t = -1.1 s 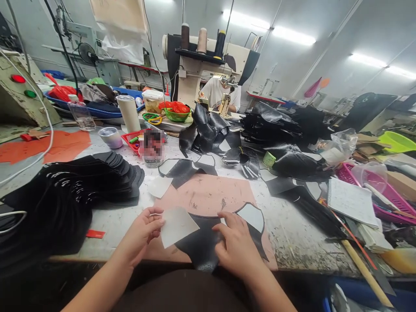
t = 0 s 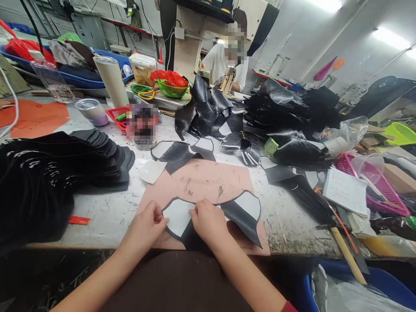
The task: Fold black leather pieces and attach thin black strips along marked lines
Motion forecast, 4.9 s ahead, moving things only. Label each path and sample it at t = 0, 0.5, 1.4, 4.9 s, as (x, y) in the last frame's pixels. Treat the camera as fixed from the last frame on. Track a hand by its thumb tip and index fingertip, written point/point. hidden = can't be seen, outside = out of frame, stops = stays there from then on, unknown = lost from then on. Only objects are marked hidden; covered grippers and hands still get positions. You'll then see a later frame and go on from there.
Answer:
black leather shoe upper: (213, 217) (213, 216) (207, 226) hidden
left hand: (165, 218)/(158, 219) (166, 218)/(161, 219) (172, 234)/(170, 241) unknown
right hand: (194, 210)/(195, 212) (193, 209)/(195, 206) (227, 228)/(212, 213) unknown

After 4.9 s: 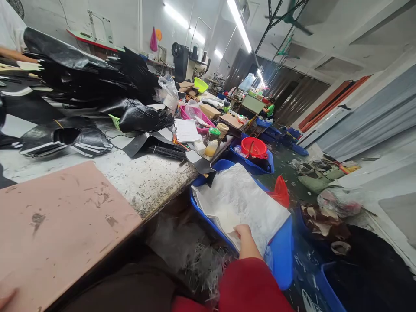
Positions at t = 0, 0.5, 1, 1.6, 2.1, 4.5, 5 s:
white reinforcement patch: hidden hidden (171, 190) (123, 200) (117, 198) (125, 207) (132, 209)
spare white reinforcement patches: hidden hidden (176, 189) (131, 203) (149, 196) (131, 211) (162, 198)

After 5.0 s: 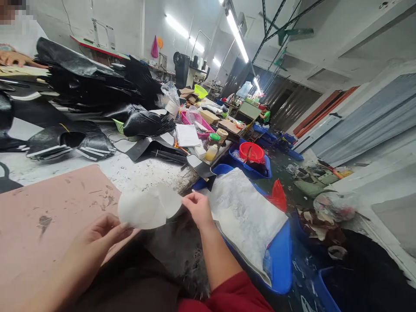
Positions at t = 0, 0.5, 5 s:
white reinforcement patch: (141, 210) (127, 206) (73, 250)
spare white reinforcement patches: (167, 200) (199, 196) hidden
left hand: (134, 220)/(120, 233) (121, 217)/(104, 230) (61, 256)/(46, 277)
right hand: (181, 198)/(181, 201) (199, 201)/(199, 200) (97, 236)/(109, 244)

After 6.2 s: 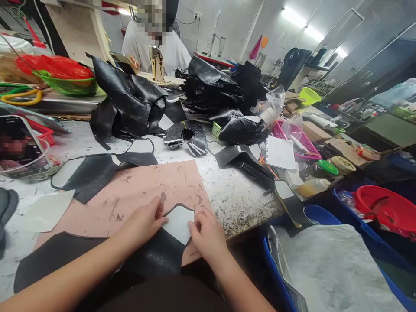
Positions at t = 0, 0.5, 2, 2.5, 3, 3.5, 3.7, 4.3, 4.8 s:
white reinforcement patch: (46, 211) (46, 211) (35, 227) (60, 276) (93, 252) (96, 248) (98, 248) (94, 252) (78, 254)
white reinforcement patch: (179, 224) (179, 222) (188, 215) (188, 215) (188, 215) (188, 215) (188, 215) (186, 217) (185, 210)
black leather shoe upper: (117, 263) (117, 263) (118, 263) (119, 264) (137, 247) (139, 245) (140, 244) (139, 246) (137, 247)
left hand: (165, 217)/(159, 214) (166, 216)/(159, 216) outside outside (55, 256)/(42, 261) (58, 254)/(38, 264) (61, 256)/(48, 262) (51, 282)/(56, 273) (73, 280)/(72, 282)
right hand: (193, 222)/(198, 231) (191, 222)/(196, 227) (117, 269)/(111, 261) (77, 267)/(83, 276) (104, 247)/(108, 249) (105, 243)/(109, 244) (109, 241)/(112, 234) (79, 289)/(99, 260) (166, 231)/(166, 219)

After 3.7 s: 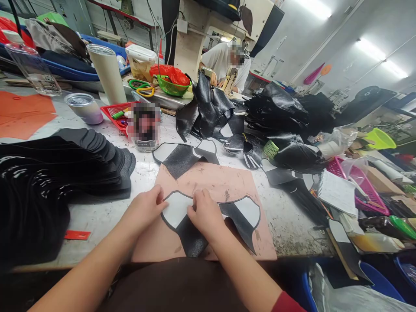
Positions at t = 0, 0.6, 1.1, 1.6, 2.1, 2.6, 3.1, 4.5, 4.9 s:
white reinforcement patch: (177, 209) (175, 210) (176, 207) (171, 201) (210, 162) (233, 138) stops
white reinforcement patch: (248, 211) (248, 212) (246, 206) (241, 200) (287, 121) (270, 131) stops
black leather shoe upper: (213, 218) (213, 219) (215, 219) (207, 206) (280, 116) (252, 141) stops
left hand: (167, 203)/(161, 204) (162, 218)/(161, 214) (188, 222)/(184, 223) (227, 207)/(228, 213) (307, 119)/(302, 115) (291, 181)/(303, 173) (293, 238)/(304, 227) (285, 244)/(291, 228) (286, 244)/(291, 228)
right hand: (193, 206)/(192, 202) (185, 230)/(192, 216) (251, 215)/(246, 206) (267, 224)/(269, 208) (335, 288)/(330, 276) outside outside outside outside

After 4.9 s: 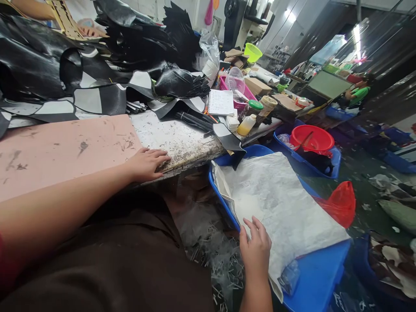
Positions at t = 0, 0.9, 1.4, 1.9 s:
right hand: (243, 226)/(243, 220) (240, 224)/(239, 220) (242, 223)/(244, 216) (236, 219)/(236, 214)

